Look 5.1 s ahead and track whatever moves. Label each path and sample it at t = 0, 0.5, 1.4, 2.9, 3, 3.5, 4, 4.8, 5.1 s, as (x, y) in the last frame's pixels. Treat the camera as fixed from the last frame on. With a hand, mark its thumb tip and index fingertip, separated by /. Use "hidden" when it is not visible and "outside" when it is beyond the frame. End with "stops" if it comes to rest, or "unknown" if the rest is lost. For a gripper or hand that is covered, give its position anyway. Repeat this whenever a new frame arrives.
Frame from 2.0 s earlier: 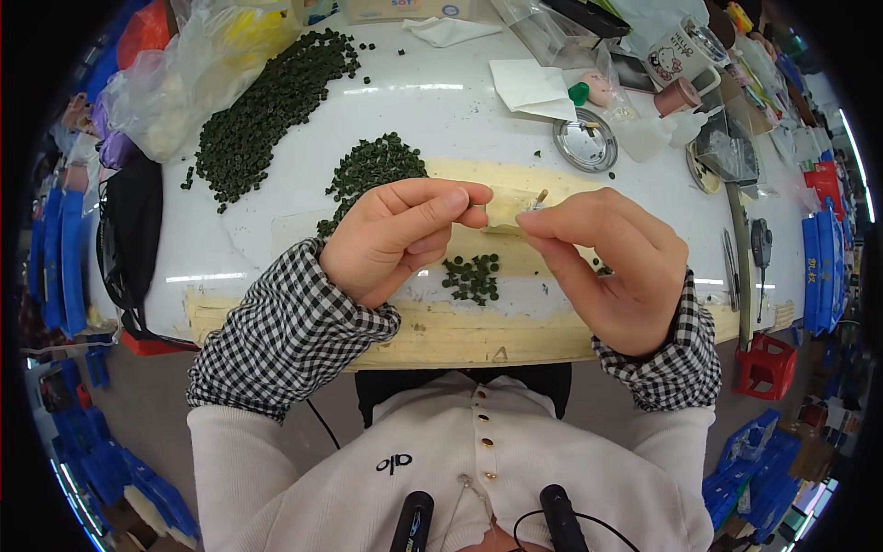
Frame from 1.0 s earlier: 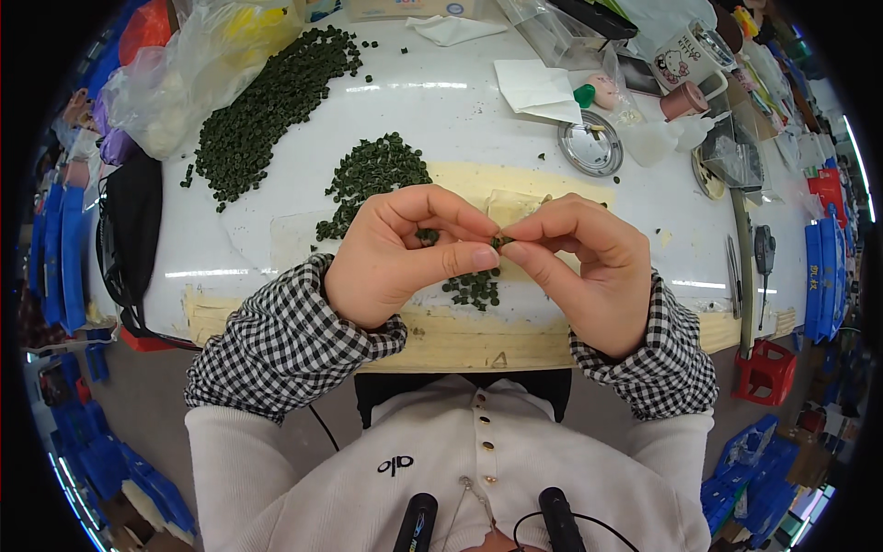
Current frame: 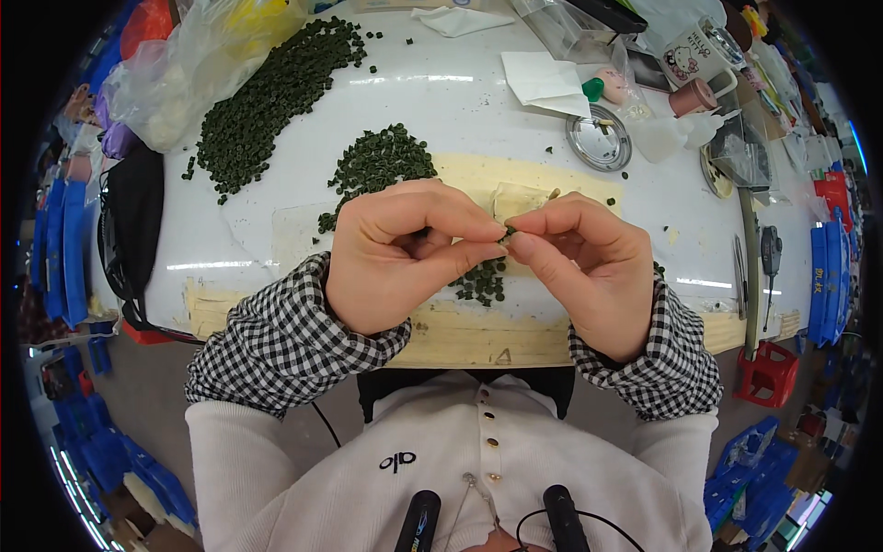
small dark green bead: (508, 233) (506, 229) (488, 210) (491, 203) (490, 208) (494, 206) (497, 206) (494, 216) (493, 213)
left hand: (478, 256)/(489, 241) (471, 251)/(487, 238) (477, 226)/(481, 201) (464, 224)/(477, 202) (464, 227)/(479, 206) (465, 226)/(474, 201) (471, 224)/(483, 195) (469, 228)/(483, 204) (469, 228)/(481, 204)
right hand: (525, 248)/(515, 230) (525, 246)/(515, 226) (528, 254)/(499, 214) (532, 254)/(500, 209) (530, 256)/(498, 212) (532, 256)/(502, 207) (533, 254)/(504, 205) (525, 268)/(498, 221) (527, 262)/(500, 220)

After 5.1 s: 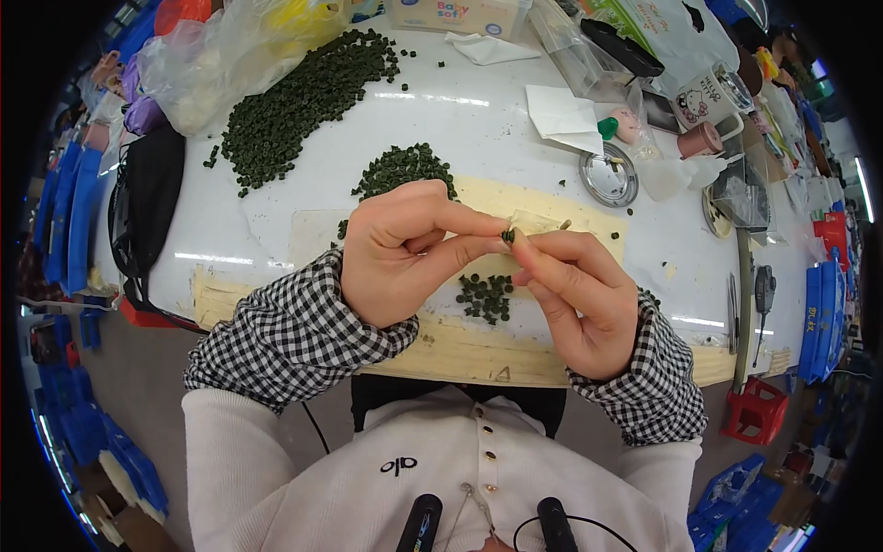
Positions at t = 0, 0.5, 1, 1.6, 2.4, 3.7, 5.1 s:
thin needle applicator: (564, 225) (564, 225) (560, 228) (557, 267) (576, 227) (561, 233) (561, 233)
small dark green bead: (508, 236) (509, 235) (513, 241) (524, 269) (521, 263) (515, 242) hidden
left hand: (484, 247)/(498, 226) (485, 250)/(496, 224) (489, 256)/(500, 232) (499, 279)/(513, 260) (495, 275)/(512, 252) (492, 256)/(506, 232) (435, 155)/(465, 154)
right hand: (533, 284)/(514, 243) (591, 248)/(587, 215) (577, 230)/(583, 220) (591, 259)/(584, 244) (591, 219)/(605, 218) (544, 283)/(526, 242) (612, 259)/(616, 252)

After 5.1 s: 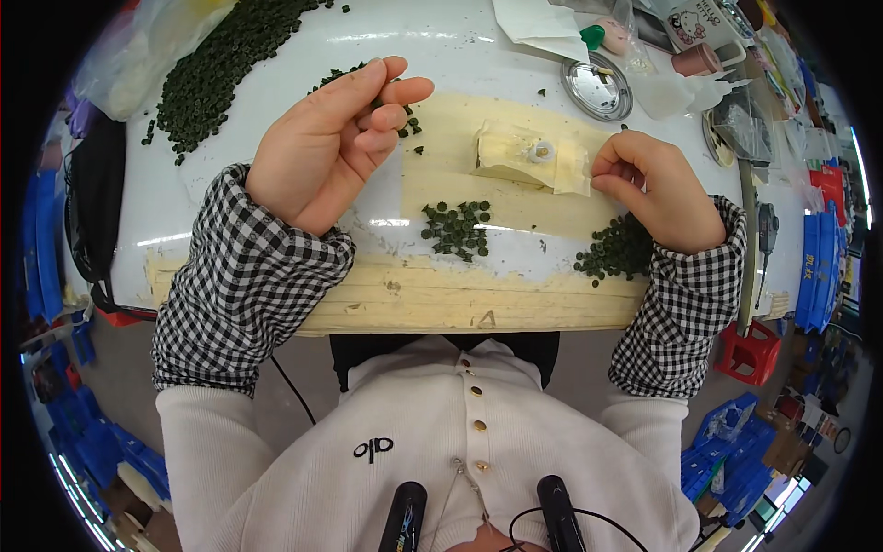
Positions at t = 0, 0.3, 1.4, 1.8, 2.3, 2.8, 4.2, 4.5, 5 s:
small dark green bead: hidden hidden hidden hidden (466, 132) (472, 142) (486, 159) (487, 156) (471, 127)
small dark green disc: hidden hidden (553, 225) (546, 212) (536, 191) (520, 161) (493, 162) (491, 158) (477, 128)
left hand: (373, 67)/(413, 66) (389, 70)/(429, 65) (423, 105)/(457, 93) (424, 112)/(455, 96) (439, 137)/(475, 118) (444, 144)/(468, 133) (468, 157)/(470, 176) (467, 159)/(474, 158) (440, 151)/(447, 124)
right hand: (604, 181)/(608, 173) (597, 160)/(608, 157) (585, 238)/(585, 227) (574, 244)/(572, 235) (601, 192)/(585, 158) (532, 180)/(501, 139) (503, 183)/(490, 148) (507, 180)/(498, 146) (506, 180)/(485, 125)

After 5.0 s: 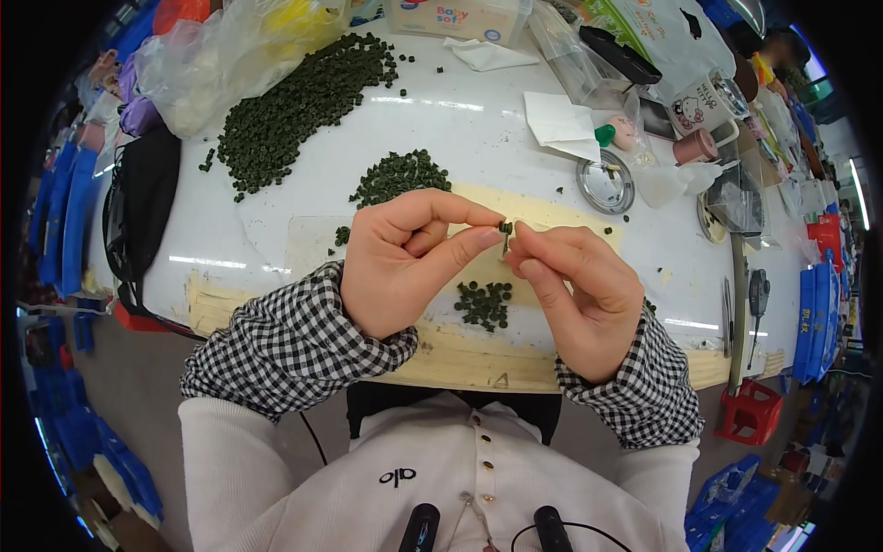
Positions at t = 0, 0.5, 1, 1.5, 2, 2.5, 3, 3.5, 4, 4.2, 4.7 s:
thin needle applicator: hidden hidden hidden hidden hidden hidden hidden (575, 272) (553, 274) (553, 273) (555, 239)
small dark green bead: (505, 228) (503, 236) (505, 236) (504, 239) (506, 239) (502, 236) (503, 239) (520, 269) (520, 275) (520, 275) (511, 255)
small dark green disc: (509, 228) (506, 236) (508, 236) (508, 239) (510, 239) (506, 236) (507, 239) (524, 269) (523, 276) (523, 275) (514, 256)
left hand: (479, 243)/(487, 222) (478, 249)/(487, 230) (481, 251)/(493, 230) (481, 252)/(490, 234) (482, 251)/(492, 232) (477, 252)/(488, 230) (476, 254)/(488, 230) (495, 279)/(504, 262) (498, 287)/(510, 266) (497, 286)/(509, 265) (483, 267)/(498, 245)
right hand: (528, 270)/(517, 229) (520, 280)/(504, 243) (528, 275)/(511, 240) (524, 279)/(507, 245) (532, 274)/(518, 239) (569, 251)/(576, 230) (559, 248)/(563, 232) (592, 270)/(597, 248) (561, 275)/(566, 256) (567, 270)/(572, 252) (568, 239)/(577, 224)

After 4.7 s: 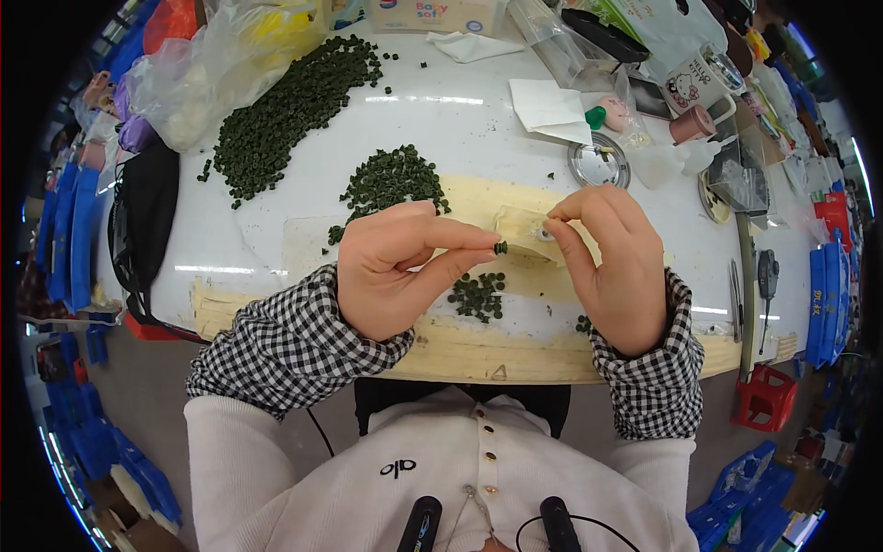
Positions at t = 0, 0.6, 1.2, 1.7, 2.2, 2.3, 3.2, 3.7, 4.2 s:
small dark green bead: (501, 247) (496, 239) (494, 242) (495, 241) (495, 242) (494, 242) (473, 283) hidden hidden
small dark green disc: (505, 247) (499, 239) (497, 242) (498, 240) (498, 242) (497, 241) (475, 284) hidden hidden
left hand: (473, 260)/(486, 237) (469, 249)/(483, 227) (465, 254)/(486, 227) (469, 252)/(483, 229) (470, 253)/(481, 229) (470, 253)/(481, 229) (462, 286)/(464, 274) (456, 214)/(470, 207) (407, 168)/(448, 169)
right hand: (561, 227)/(569, 212) (528, 286)/(510, 240) (524, 289)/(503, 245) (528, 280)/(504, 239) unknown

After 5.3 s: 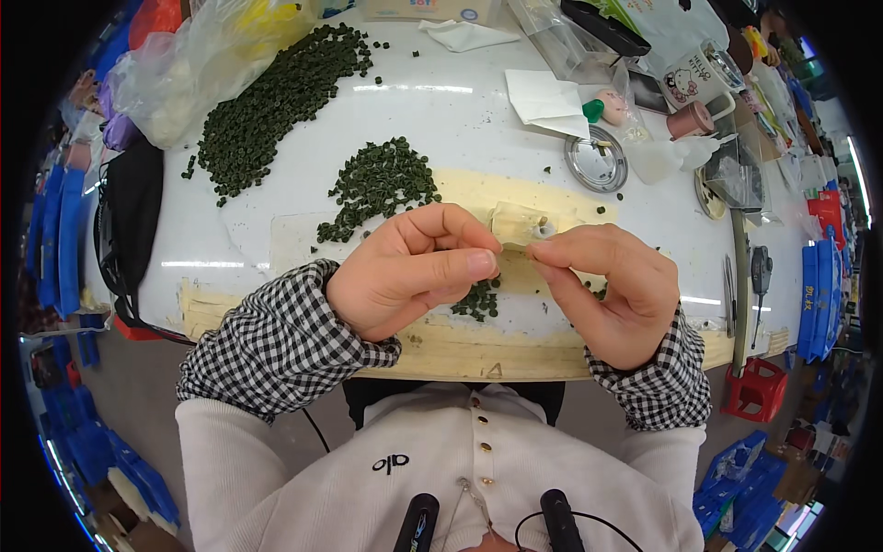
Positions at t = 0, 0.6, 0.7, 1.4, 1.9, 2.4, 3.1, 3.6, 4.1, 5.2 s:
thin needle applicator: (542, 222) (542, 222) (542, 222) (542, 222) (542, 222) (542, 222) (542, 222) (542, 222) (563, 216) (558, 216)
small dark green bead: hidden (500, 260) (502, 264) (505, 260) (490, 232) (490, 234) (491, 238) (489, 234) (495, 243) (496, 254)
small dark green disc: (528, 254) (518, 263) (513, 262) (510, 260) (492, 232) (493, 234) (494, 238) (494, 233) (499, 243) (500, 254)
left hand: (475, 259)/(490, 250) (483, 259)/(502, 250) (484, 263)/(499, 254) (485, 264)/(496, 258) (475, 244)/(482, 225) (468, 250)/(480, 224) (463, 253)/(477, 231) (459, 248)/(470, 229) (471, 260)/(479, 236) (470, 268)/(480, 247)
right hand: (552, 270)/(542, 245) (535, 277)/(530, 259) (530, 275)/(525, 257) (523, 278)/(522, 256) (515, 281)/(494, 240) (522, 278)/(494, 235) (520, 281)/(495, 242) (571, 233)/(575, 203) (578, 223)/(588, 213) (583, 213)/(587, 209)

